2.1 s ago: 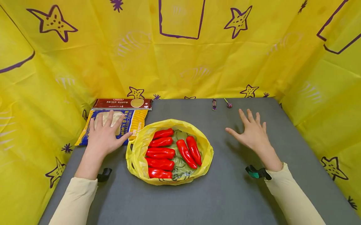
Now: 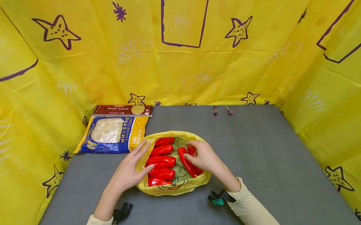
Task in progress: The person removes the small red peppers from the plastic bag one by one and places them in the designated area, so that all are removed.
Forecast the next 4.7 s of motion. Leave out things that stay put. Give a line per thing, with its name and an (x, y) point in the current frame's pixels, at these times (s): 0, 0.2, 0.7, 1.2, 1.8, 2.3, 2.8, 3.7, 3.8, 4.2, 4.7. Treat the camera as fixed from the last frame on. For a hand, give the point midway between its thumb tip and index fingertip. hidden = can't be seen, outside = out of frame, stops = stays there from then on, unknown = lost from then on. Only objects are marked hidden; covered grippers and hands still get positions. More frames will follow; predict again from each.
small red pepper: (192, 152) (192, 152) (193, 152) (192, 151) (192, 151) (191, 151) (190, 154) (193, 152) (196, 150) (212, 134) (218, 132)
left hand: (149, 155) (148, 157) (145, 160) (145, 165) (147, 166) (147, 163) (147, 164) stops
right hand: (183, 151) (184, 151) (189, 150) (189, 150) (188, 150) (186, 149) (183, 149) (187, 142) (190, 138) (209, 123) (216, 122)

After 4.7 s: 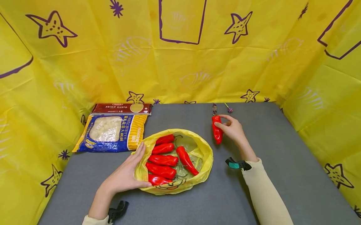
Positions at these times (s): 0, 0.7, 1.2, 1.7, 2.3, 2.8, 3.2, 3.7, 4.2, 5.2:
right hand: (216, 120) (216, 121) (215, 122) (214, 122) (214, 122) (212, 123) (212, 123) (214, 122) (218, 111) (177, 146)

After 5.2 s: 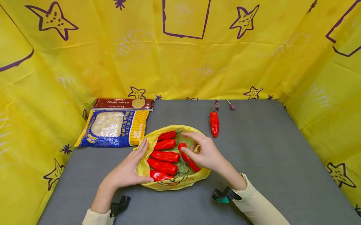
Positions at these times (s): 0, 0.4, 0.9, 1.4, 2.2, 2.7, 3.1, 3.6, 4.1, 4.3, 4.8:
small red pepper: (188, 157) (187, 156) (187, 156) (187, 156) (188, 155) (188, 155) (190, 153) (190, 150) (188, 147) (188, 145) (202, 138)
right hand: (179, 144) (180, 146) (181, 148) (180, 151) (181, 148) (180, 150) (182, 147) (182, 146) (180, 143) (181, 140) (195, 130)

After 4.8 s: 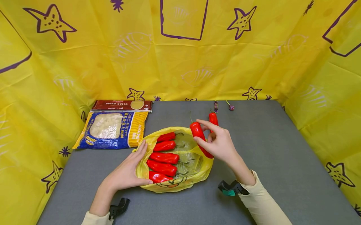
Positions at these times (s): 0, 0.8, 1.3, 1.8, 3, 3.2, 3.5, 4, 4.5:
small red pepper: (201, 139) (227, 125) (227, 126) (226, 125) stops
right hand: (193, 131) (225, 115) (226, 117) (226, 116) (227, 115) (228, 115) (229, 114) (220, 114) (199, 123)

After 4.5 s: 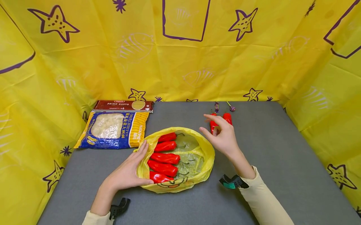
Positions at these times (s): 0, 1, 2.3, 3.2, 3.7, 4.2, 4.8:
small red pepper: (161, 178) (161, 178) (163, 179) (170, 172) (177, 159) (190, 153) (206, 145)
right hand: (200, 124) (173, 158) (167, 184) (176, 170) (185, 153) (197, 139) (207, 130)

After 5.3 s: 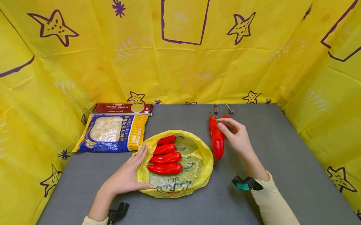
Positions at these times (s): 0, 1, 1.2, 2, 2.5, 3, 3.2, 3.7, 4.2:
small red pepper: (218, 142) (245, 131) (245, 130) (244, 129) (244, 128) stops
right hand: (217, 124) (245, 117) (245, 116) (246, 117) (245, 119) (247, 118) (247, 117) (221, 120) (182, 144)

